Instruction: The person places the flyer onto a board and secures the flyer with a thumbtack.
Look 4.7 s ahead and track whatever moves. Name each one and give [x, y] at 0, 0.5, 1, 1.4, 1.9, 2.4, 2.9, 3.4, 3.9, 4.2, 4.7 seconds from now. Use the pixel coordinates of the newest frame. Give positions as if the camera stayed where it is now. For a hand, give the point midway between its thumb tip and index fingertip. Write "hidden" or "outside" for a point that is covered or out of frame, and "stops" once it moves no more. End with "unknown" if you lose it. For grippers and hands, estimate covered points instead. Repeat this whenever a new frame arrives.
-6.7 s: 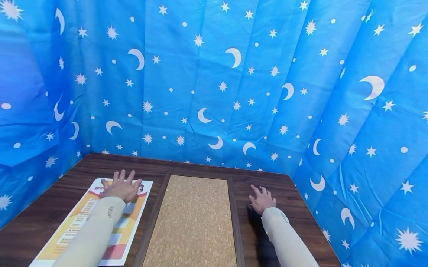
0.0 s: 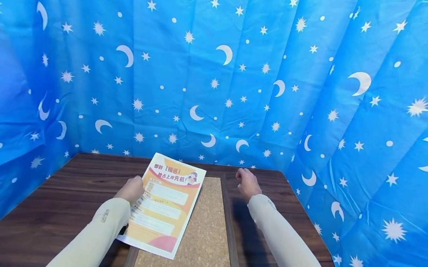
orange and white printed flyer: hidden hidden [163, 209] [171, 211] [182, 211] [189, 212] stops
small thumbtack: [237, 178] [238, 178] [235, 178] [233, 179] [231, 180] [228, 183] [222, 182] [208, 186] [200, 184] [198, 181] [199, 179]
right hand: [230, 180] [230, 180] [228, 180] [226, 181] [224, 182] [221, 185] [213, 182] [200, 185] [192, 184] [190, 182] [189, 180]

